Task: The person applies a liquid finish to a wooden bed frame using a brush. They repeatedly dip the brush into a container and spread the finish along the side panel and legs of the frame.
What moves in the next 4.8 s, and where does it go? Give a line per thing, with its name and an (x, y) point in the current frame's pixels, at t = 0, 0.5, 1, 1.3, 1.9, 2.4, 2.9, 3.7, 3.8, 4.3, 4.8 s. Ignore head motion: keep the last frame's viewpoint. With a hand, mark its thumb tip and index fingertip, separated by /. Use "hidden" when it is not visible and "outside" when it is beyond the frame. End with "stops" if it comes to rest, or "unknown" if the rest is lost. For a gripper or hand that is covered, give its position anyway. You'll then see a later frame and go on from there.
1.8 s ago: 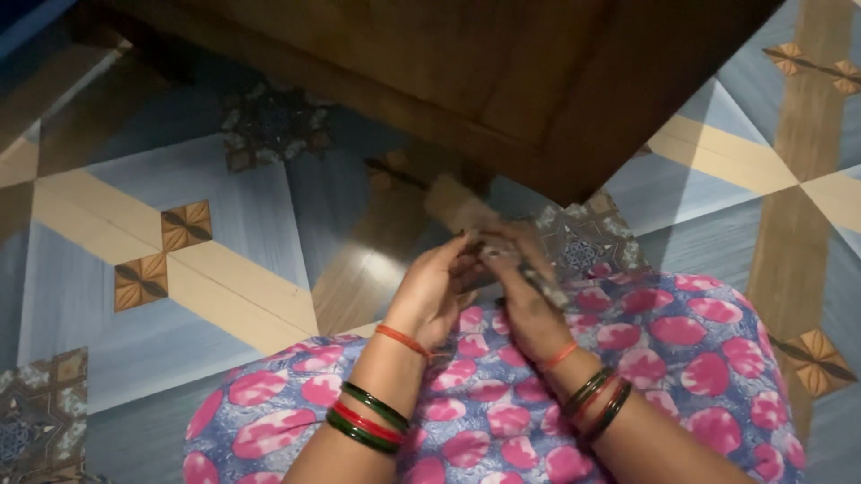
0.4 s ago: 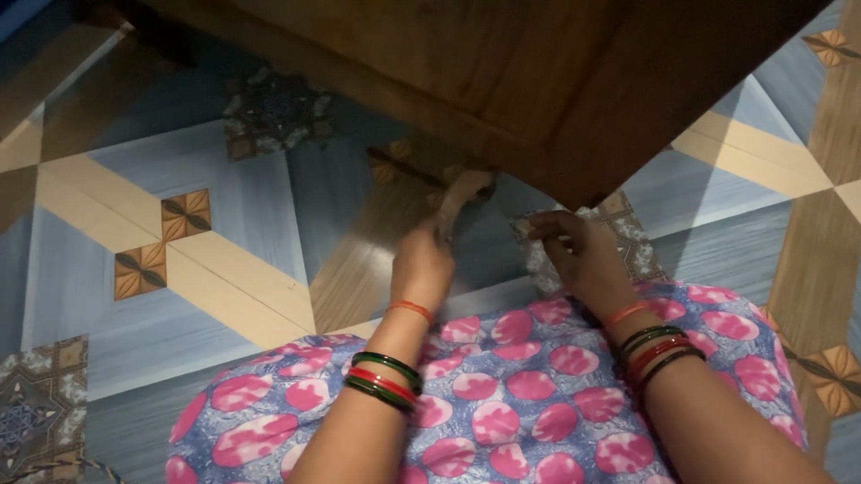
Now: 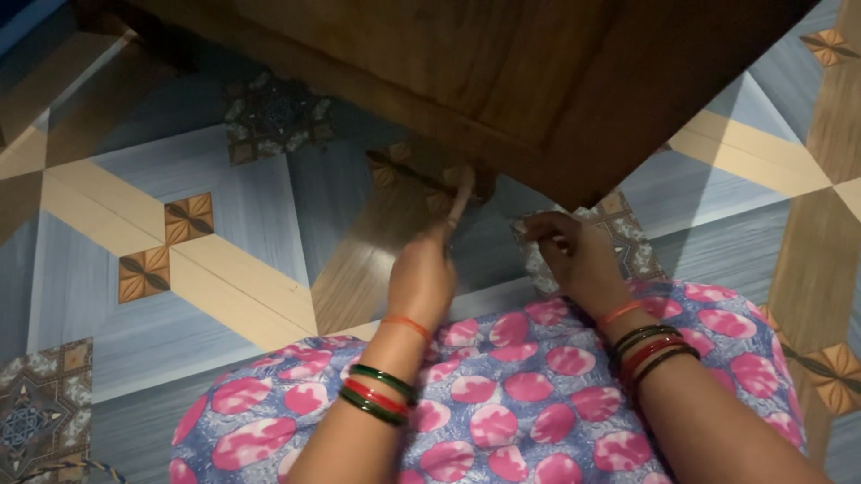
paintbrush with pale bristles and dark handle: (448, 230) (409, 214) (459, 232) (438, 232) (447, 238) (446, 241) (471, 264) (467, 256) (457, 245) (452, 241) (410, 217)
left hand: (443, 254)/(450, 225) (419, 228)/(420, 212) (448, 255)/(457, 225) (438, 243)/(433, 225) (451, 246)/(458, 238) (448, 241)/(453, 239) (463, 265)/(467, 260) (462, 263)/(462, 247) (454, 256)/(455, 247) (448, 261)/(451, 247) (411, 242)/(413, 243)

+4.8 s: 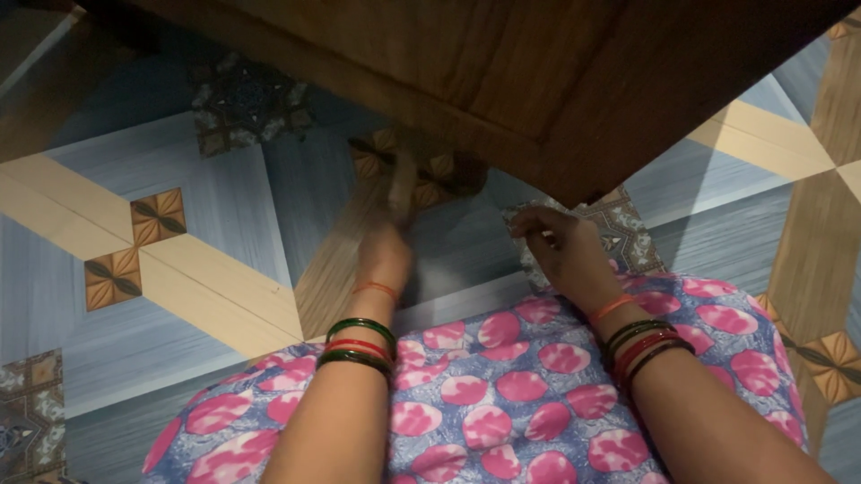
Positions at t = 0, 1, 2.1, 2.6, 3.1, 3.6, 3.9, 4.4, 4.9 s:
paintbrush with pale bristles and dark handle: (397, 215) (494, 271) (558, 206) stops
left hand: (399, 241)/(401, 241) (494, 275)/(497, 267) (457, 227)/(463, 215) (456, 225)/(462, 213) (451, 215)/(459, 208) (443, 203)/(462, 210) stops
right hand: (531, 232)/(517, 222) (500, 267)/(490, 239) (526, 217)/(533, 200) (538, 200)/(533, 189) (554, 199)/(542, 189) (555, 195)/(546, 183) (558, 191)/(548, 179) (564, 184)/(554, 176) (531, 206)/(529, 191)

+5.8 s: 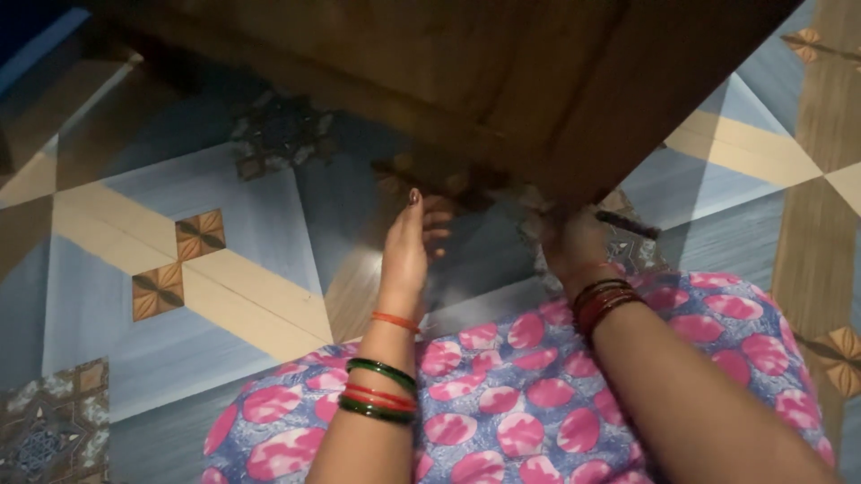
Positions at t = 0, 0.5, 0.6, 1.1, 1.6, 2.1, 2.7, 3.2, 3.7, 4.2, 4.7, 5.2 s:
paintbrush with pale bristles and dark handle: (566, 208) (567, 219) (565, 223) (451, 246) (448, 218) (473, 249) (457, 238) (443, 228) (445, 249) (468, 243) (456, 251) (427, 236)
left hand: (414, 196)/(441, 201) (421, 199)/(438, 205) (433, 205)/(444, 207) (449, 222)/(462, 234) (457, 224)/(454, 214) (471, 252)/(478, 240) (467, 241)/(465, 231) (446, 216)/(454, 213) (452, 250)/(455, 244) (470, 244)/(470, 232) (463, 250)/(460, 239) (442, 236)/(436, 233)
right hand: (572, 191)/(557, 177) (580, 202)/(560, 185) (571, 211)/(556, 198) (460, 268)/(458, 218) (536, 260)/(530, 224) (533, 260)/(523, 235) (534, 263)/(522, 240) stops

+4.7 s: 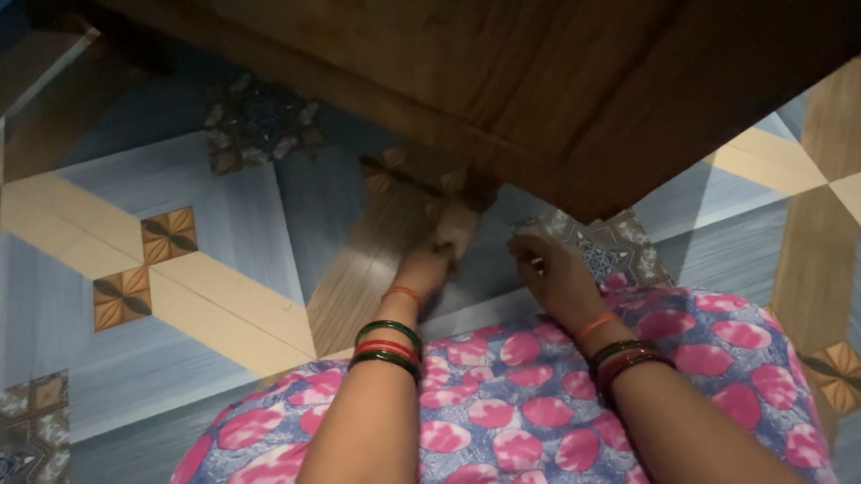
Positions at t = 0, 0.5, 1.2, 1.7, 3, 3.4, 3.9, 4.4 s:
paintbrush with pale bristles and dark handle: (445, 251) (415, 236) (435, 242) (426, 228) (446, 237) (464, 251) (428, 238) (447, 236)
left hand: (452, 250)/(448, 239) (431, 235)/(425, 232) (434, 235)/(431, 225) (433, 227)/(429, 226) (454, 241)/(452, 234) (473, 254)/(462, 230) (427, 245)/(429, 243) (446, 254)/(448, 250)

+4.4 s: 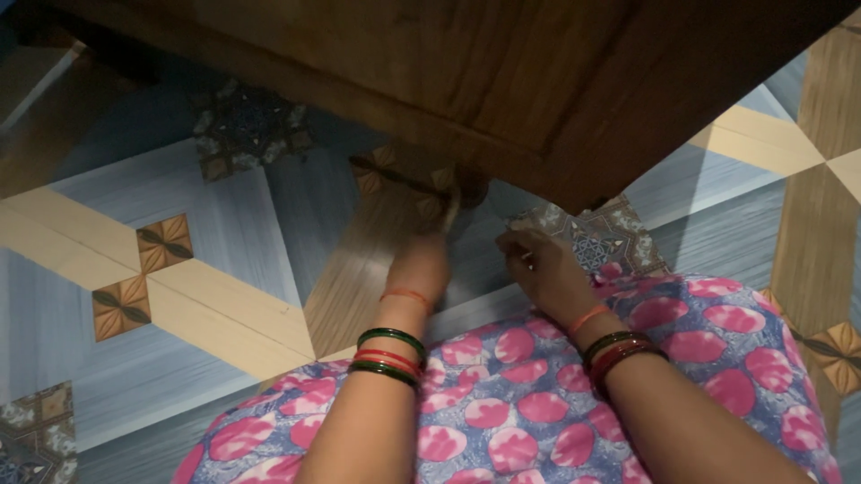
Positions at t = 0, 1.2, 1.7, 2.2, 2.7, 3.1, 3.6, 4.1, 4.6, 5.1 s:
paintbrush with pale bristles and dark handle: (440, 235) (556, 216) (601, 216) (706, 152) (687, 189) (700, 188) (721, 183) (799, 134) (771, 117) (744, 148)
left hand: (439, 254)/(442, 250) (465, 237)/(469, 226) (422, 245)/(427, 233) (443, 230)/(451, 214) (602, 333)/(616, 301) (590, 331)/(589, 283) (590, 333)/(577, 259) (647, 280)/(631, 163) unknown
right hand: (513, 255)/(502, 241) (561, 207)/(544, 197) (602, 190)/(587, 181) (706, 136)/(683, 118) (699, 172)/(683, 149) (713, 174)/(697, 145) (743, 165)/(716, 143) (822, 128)/(801, 89) (775, 100)/(749, 76) (766, 123)/(744, 97)

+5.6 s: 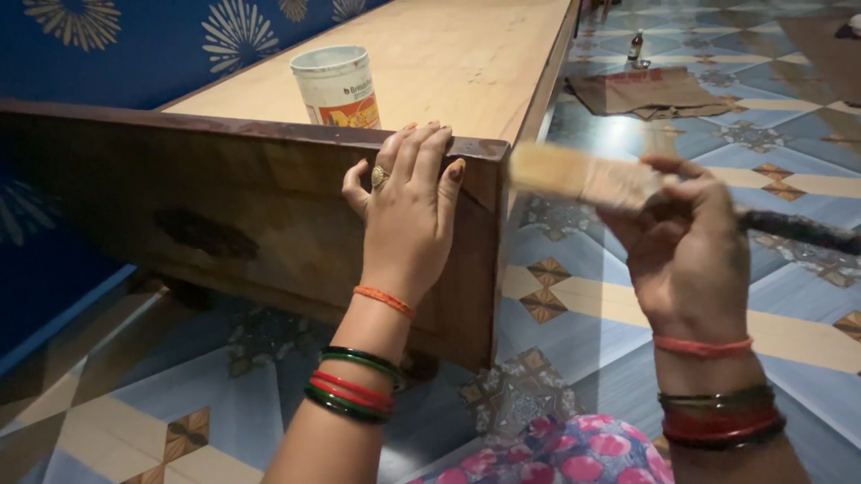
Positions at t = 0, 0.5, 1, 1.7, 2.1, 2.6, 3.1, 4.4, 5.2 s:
paintbrush with pale bristles and dark handle: (675, 199) (614, 291) (658, 247) (318, 305) (187, 225) (293, 216) (216, 208) (168, 165) (247, 175)
left hand: (455, 165)/(446, 134) (450, 165)/(439, 133) (459, 191)/(428, 140) (284, 262)/(332, 261) (196, 211)/(209, 209) (293, 233)/(303, 219) (232, 219)/(245, 208) (198, 164)/(201, 171) (252, 172)/(256, 168)
right hand: (674, 193)/(647, 172) (613, 274)/(594, 261) (658, 233)/(652, 199) (343, 314)/(286, 257) (384, 199)/(407, 149) (381, 198)/(401, 146) (396, 203)/(394, 138) (412, 198)/(434, 175) (418, 199)/(450, 177)

